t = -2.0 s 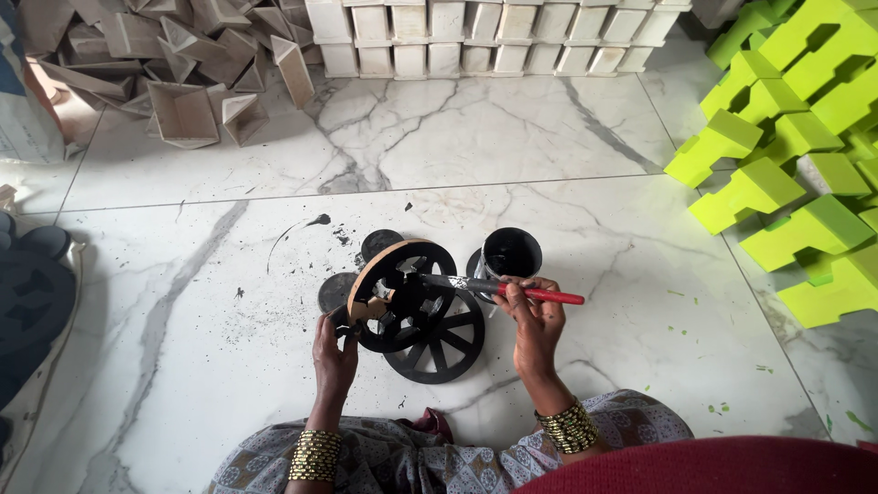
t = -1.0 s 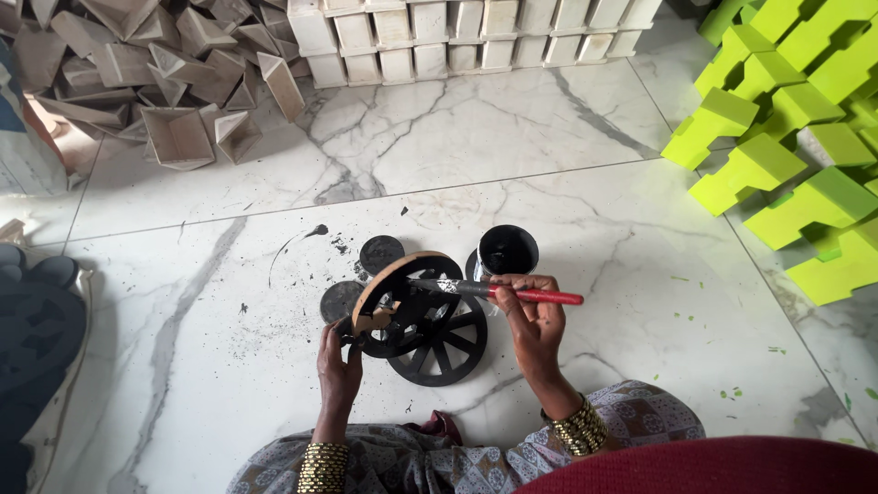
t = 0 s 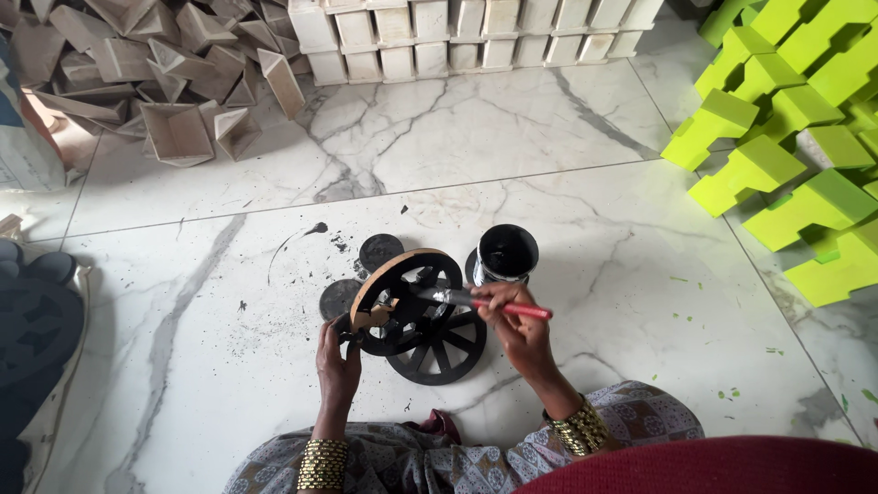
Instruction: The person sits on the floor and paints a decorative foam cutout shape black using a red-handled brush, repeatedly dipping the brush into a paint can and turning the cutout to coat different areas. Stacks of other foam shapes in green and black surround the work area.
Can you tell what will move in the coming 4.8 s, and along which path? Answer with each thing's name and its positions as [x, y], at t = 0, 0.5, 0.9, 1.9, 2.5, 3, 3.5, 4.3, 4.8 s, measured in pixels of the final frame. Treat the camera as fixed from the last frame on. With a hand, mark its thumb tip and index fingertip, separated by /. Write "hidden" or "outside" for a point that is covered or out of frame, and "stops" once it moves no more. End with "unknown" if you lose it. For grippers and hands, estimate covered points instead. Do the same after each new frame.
red-handled paintbrush: [483, 302] [481, 314] [453, 337] [451, 336] [488, 297] [483, 316] [497, 295] [460, 335] [562, 270]
right hand: [484, 307]/[491, 306] [485, 325]/[488, 328] [450, 355]/[450, 352] [449, 346]/[447, 343] [488, 302]/[493, 301] [482, 327]/[483, 326] [496, 303]/[504, 298] [463, 344]/[468, 343] [565, 273]/[574, 271]

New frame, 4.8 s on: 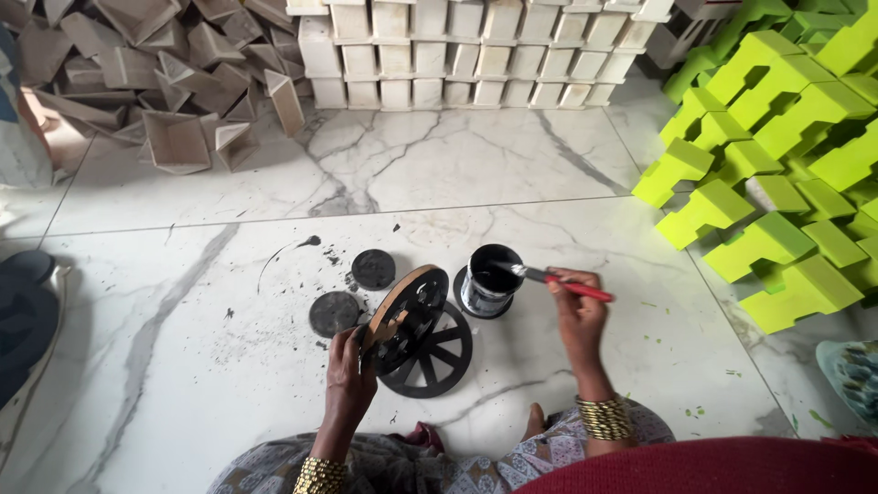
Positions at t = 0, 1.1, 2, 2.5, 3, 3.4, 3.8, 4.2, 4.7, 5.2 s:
round black cutout with tan rim: [406, 318] [461, 321] [464, 311] stops
red-handled paintbrush: [551, 279] [606, 292] [556, 322] [552, 317] [554, 335] [533, 352] [536, 345] [540, 348] [523, 341] [556, 321]
left hand: [369, 349]/[364, 325] [417, 333]/[423, 305] [424, 329]/[428, 299] [432, 330]/[436, 300] [421, 330]/[424, 306] [418, 328]/[423, 303] [421, 332]/[428, 305] stops
right hand: [554, 282]/[562, 280] [631, 293]/[639, 292] [561, 328]/[569, 325] [558, 319]/[564, 315] [556, 344]/[564, 342] [528, 359]/[536, 361] [530, 354]/[538, 355] [532, 354]/[537, 353] [516, 348]/[528, 342] [557, 317]/[570, 312]

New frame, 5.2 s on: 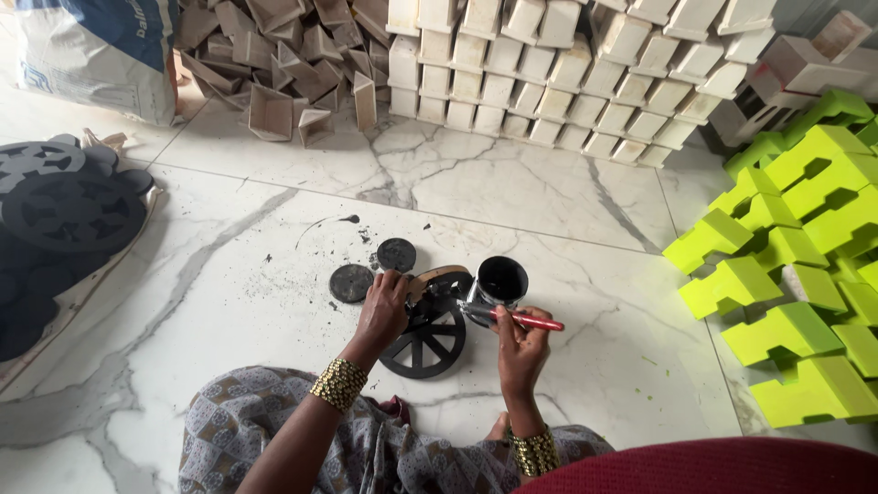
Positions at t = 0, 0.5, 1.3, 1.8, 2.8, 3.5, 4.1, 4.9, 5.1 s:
round black cutout with tan rim: [435, 296] [439, 300] [434, 296] [436, 296] [440, 296] [438, 294] [438, 297] [406, 294] [383, 295]
red-handled paintbrush: [501, 316] [500, 313] [484, 318] [501, 316] [484, 319] [479, 328] [477, 323] [505, 310] [495, 309]
left hand: [396, 301]/[406, 279] [402, 302]/[412, 282] [403, 300]/[411, 278] [403, 299]/[411, 278] [410, 298]/[416, 279] [408, 298]/[413, 276] [408, 301]/[417, 278] [368, 295]/[369, 283] [350, 303]/[341, 295]
right hand: [501, 311]/[516, 311] [500, 311]/[514, 310] [479, 321]/[491, 319] [494, 314]/[510, 314] [477, 316]/[488, 313] [474, 329]/[482, 328] [472, 326]/[482, 324] [516, 312]/[528, 312] [523, 311]/[532, 314]

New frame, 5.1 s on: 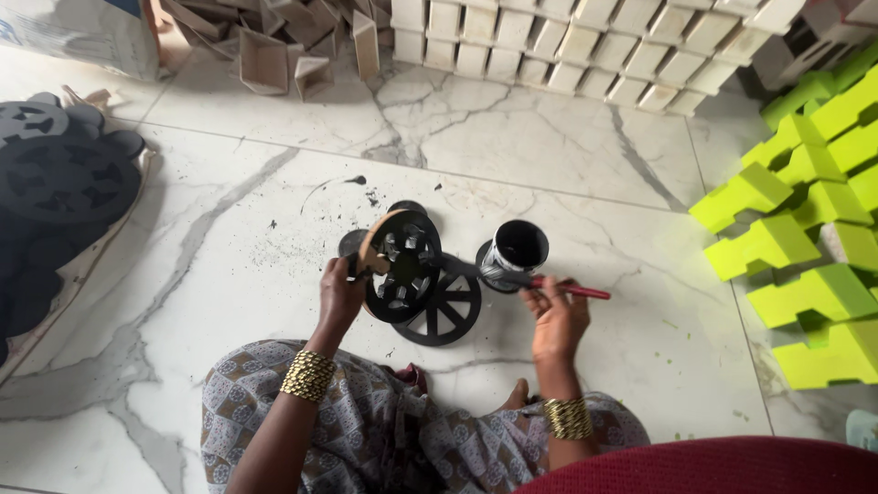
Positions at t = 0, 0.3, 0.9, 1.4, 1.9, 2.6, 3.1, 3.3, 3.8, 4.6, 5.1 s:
round black cutout with tan rim: [401, 265] [375, 268] [373, 251] [387, 250] [382, 256] [364, 267] stops
red-handled paintbrush: [521, 280] [515, 271] [532, 232] [509, 226] [570, 266] [389, 287] [369, 305] [375, 305] [378, 304] [379, 311] [371, 321]
left hand: [367, 274]/[356, 266] [333, 286]/[326, 274] [337, 267]/[329, 252] [346, 263]/[340, 252] [344, 267]/[338, 256] [332, 286]/[329, 266] [332, 287]/[326, 269] [331, 287]/[327, 267] [333, 286]/[330, 267] [331, 281]/[327, 263] [325, 282]/[325, 267]
right hand: [552, 283]/[561, 285] [546, 281]/[550, 280] [531, 229]/[547, 223] [505, 227]/[508, 222] [591, 273]/[593, 276] [390, 291]/[397, 287] [369, 309]/[377, 306] [376, 311]/[382, 308] [380, 315]/[387, 309] [376, 324]/[382, 320] [363, 326]/[366, 325]

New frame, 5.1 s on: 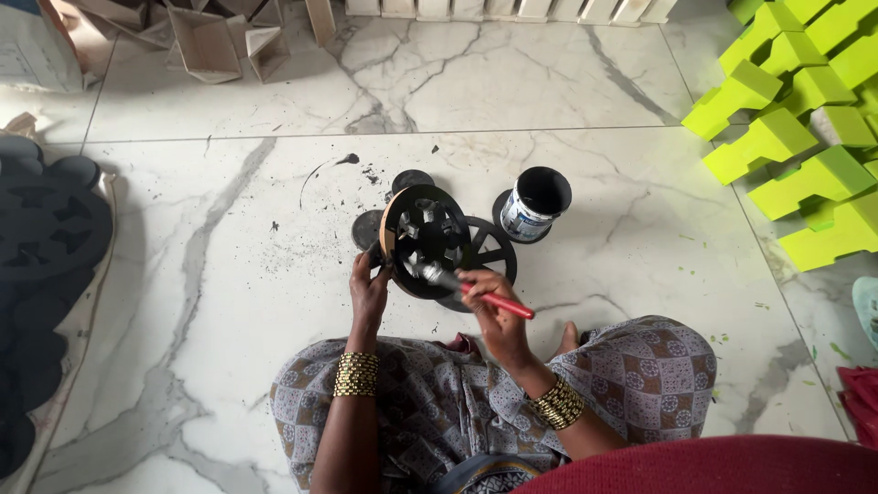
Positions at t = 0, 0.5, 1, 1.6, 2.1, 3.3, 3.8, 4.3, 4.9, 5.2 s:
round black cutout with tan rim: [425, 242] [425, 242] [421, 242] [424, 243] [424, 244] [462, 247] [456, 249] [464, 259] stops
red-handled paintbrush: [473, 290] [511, 296] [520, 248] [522, 207] [537, 206] [681, 182] [629, 173] stops
small dark gray disc: [369, 229] [369, 229] [369, 229] [369, 229] [369, 229] [369, 229] [369, 229] [369, 229] [410, 222] [426, 223]
left hand: [389, 263]/[383, 248] [386, 263]/[380, 250] [385, 260]/[378, 247] [400, 244]/[393, 229] [400, 250]/[393, 232] [454, 206]/[448, 202] [451, 198]/[456, 193] [451, 158]/[430, 154] [403, 189]/[385, 197] [436, 177]/[418, 166]
right hand: [466, 296]/[470, 294] [510, 305]/[514, 301] [517, 257]/[521, 249] [520, 213]/[524, 207] [538, 213]/[543, 206] [695, 185]/[706, 186] [641, 175]/[651, 175] stops

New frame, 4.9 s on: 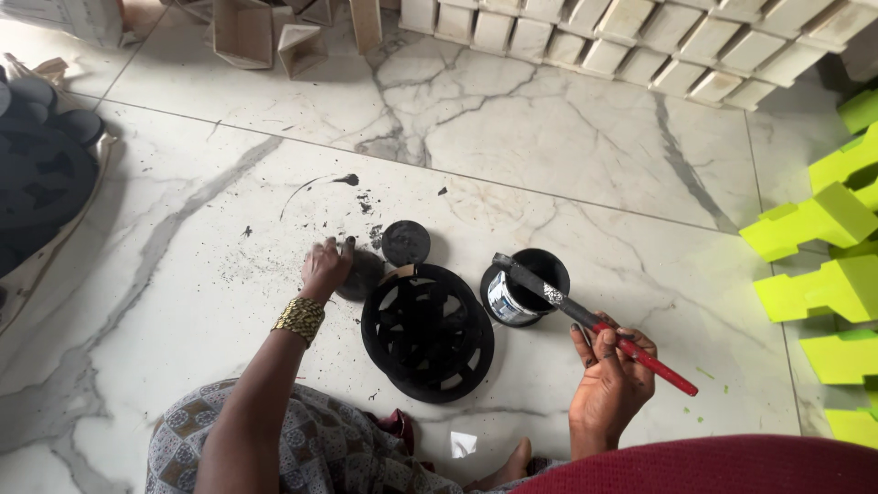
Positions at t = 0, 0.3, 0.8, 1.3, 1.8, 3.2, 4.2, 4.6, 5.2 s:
red-handled paintbrush: [593, 322] [587, 322] [633, 331] [512, 310] [587, 327] [321, 329] [356, 337] [342, 327] [329, 339]
small dark gray disc: [358, 274] [367, 284] [365, 285] [351, 285] [348, 282] [335, 287] stops
left hand: [352, 239]/[336, 240] [390, 236]/[379, 217] [363, 309]/[354, 279] [329, 290]/[325, 276] [335, 296]/[332, 283] [297, 292]/[307, 304] [302, 294]/[312, 303] [298, 294]/[307, 305] [293, 294]/[304, 300]
right hand: [608, 331]/[624, 333] [601, 328]/[617, 331] [639, 345]/[654, 347] [505, 308]/[508, 304] [598, 333]/[608, 336] [325, 337]/[323, 333] [349, 345]/[349, 342] [337, 340]/[336, 339] [326, 346]/[327, 346]

